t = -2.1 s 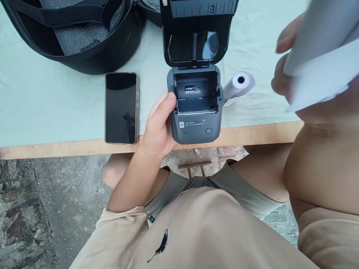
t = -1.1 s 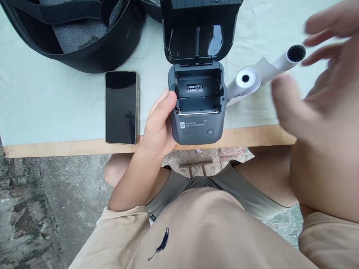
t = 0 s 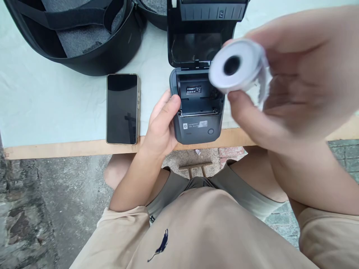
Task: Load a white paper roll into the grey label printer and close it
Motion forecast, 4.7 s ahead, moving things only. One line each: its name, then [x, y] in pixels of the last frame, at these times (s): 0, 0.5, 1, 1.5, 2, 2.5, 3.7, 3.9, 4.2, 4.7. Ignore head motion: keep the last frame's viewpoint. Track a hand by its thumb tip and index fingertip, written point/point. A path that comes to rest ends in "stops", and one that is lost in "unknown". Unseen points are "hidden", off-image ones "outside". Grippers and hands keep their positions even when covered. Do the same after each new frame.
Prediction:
white paper roll with narrow core: [219, 90] [201, 93] [195, 100] [195, 101] [196, 102] [201, 107] [201, 129] [204, 125] stops
left hand: [174, 91]/[193, 86] [185, 97]/[190, 86] [179, 98]/[188, 88] [190, 115]/[183, 89] [199, 123]/[187, 88] [204, 127]/[187, 82] [187, 102]/[192, 89] [160, 90]/[192, 88] [161, 86]/[193, 84] [165, 88]/[193, 86]

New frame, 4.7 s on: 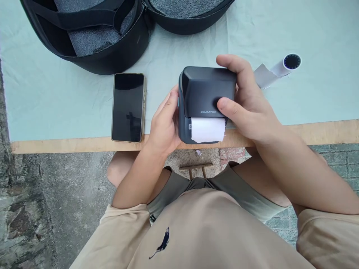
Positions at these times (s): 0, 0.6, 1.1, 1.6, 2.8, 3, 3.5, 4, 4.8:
grey label printer: [206, 103] [205, 102] [206, 104] [207, 106] [198, 98] [198, 97] [185, 91] [188, 93] [189, 93]
white paper roll with narrow core: [208, 126] [206, 104] [208, 100] [212, 104] [244, 73] [244, 72] [253, 71] [240, 81] [241, 79]
left hand: [171, 87]/[199, 86] [170, 87]/[198, 88] [178, 88]/[203, 83] [193, 94]/[204, 83] [176, 86]/[192, 78] [175, 86]/[191, 77] [155, 84]/[181, 79] [159, 88]/[184, 75] [159, 86]/[185, 75]
right hand: [217, 104]/[215, 62] [252, 64]/[249, 38] [220, 96]/[216, 86] [219, 108]/[212, 99] [232, 83]/[231, 73] [232, 83]/[231, 72] [237, 85]/[246, 70] [231, 93]/[236, 80] [232, 93]/[237, 72]

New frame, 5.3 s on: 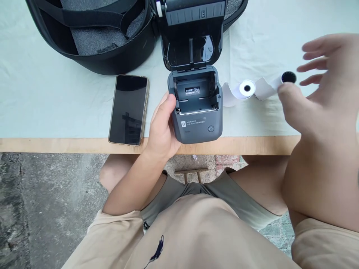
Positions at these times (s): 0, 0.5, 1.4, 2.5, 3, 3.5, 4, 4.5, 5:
grey label printer: [195, 101] [197, 102] [203, 106] [201, 106] [198, 106] [206, 110] [203, 109] [206, 114] [207, 113]
white paper roll with wide black core: [282, 82] [292, 75] [280, 75] [203, 106] [200, 108] [209, 114] [207, 128] [206, 140] [208, 137]
left hand: [166, 92]/[192, 82] [170, 92]/[195, 84] [185, 96]/[195, 84] [199, 110]/[197, 92] [199, 121]/[192, 91] [209, 131]/[189, 80] [208, 131]/[182, 80] [202, 112]/[202, 98] [181, 96]/[204, 91]
right hand: [278, 96]/[296, 49] [267, 90]/[292, 44] [243, 106]/[281, 31] [205, 127]/[200, 121] [214, 125]/[218, 99] unknown

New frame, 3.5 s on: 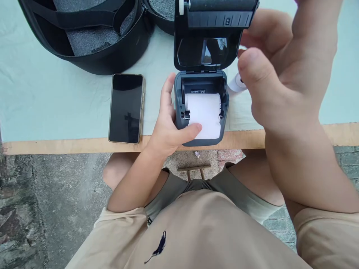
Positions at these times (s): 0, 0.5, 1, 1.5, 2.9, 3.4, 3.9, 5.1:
white paper roll with narrow core: [237, 84] [237, 84] [237, 84] [237, 84] [237, 84] [237, 84] [237, 84] [245, 75]
white paper roll with wide black core: [203, 108] [202, 122] [199, 134] [202, 131] [206, 104] [218, 95] hidden [285, 50]
left hand: [204, 125]/[183, 74] [203, 126]/[176, 75] [194, 105]/[196, 92] [173, 90]/[198, 85] [185, 93]/[201, 81] [185, 92]/[203, 91] [177, 89]/[199, 86] [177, 89]/[198, 87]

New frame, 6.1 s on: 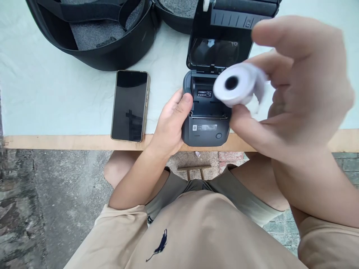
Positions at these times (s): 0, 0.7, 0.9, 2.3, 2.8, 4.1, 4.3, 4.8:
white paper roll with narrow core: [238, 85] [209, 98] [203, 100] [213, 108] [209, 128] [211, 134] [209, 134] [209, 127]
left hand: [189, 88]/[208, 87] [192, 90]/[207, 81] [182, 87]/[202, 81] [212, 125]/[204, 91] [211, 124]/[202, 95] [174, 83]/[203, 85] [175, 83]/[203, 88] [173, 86]/[205, 84]

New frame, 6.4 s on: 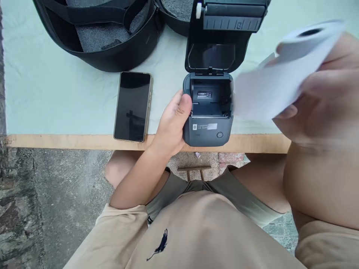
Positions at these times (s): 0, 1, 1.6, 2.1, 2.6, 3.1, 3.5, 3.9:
white paper roll with narrow core: [303, 60] [244, 100] [244, 100] [244, 100] hidden hidden hidden hidden
white paper roll with wide black core: [292, 65] [292, 65] [286, 64] [283, 66] [228, 90] [212, 100] [208, 103] [208, 105]
left hand: [186, 87]/[207, 86] [184, 87]/[209, 87] [189, 92]/[208, 87] [181, 86]/[205, 84] [189, 91]/[207, 85] [192, 92]/[209, 82] [203, 107]/[202, 94] [207, 113]/[199, 93]
right hand: [282, 82]/[274, 61] [251, 113]/[266, 74] [268, 83]/[281, 49] [286, 60]/[283, 36] [235, 103]/[232, 76] [221, 106]/[213, 108] [207, 133]/[204, 117] [222, 123]/[217, 111]

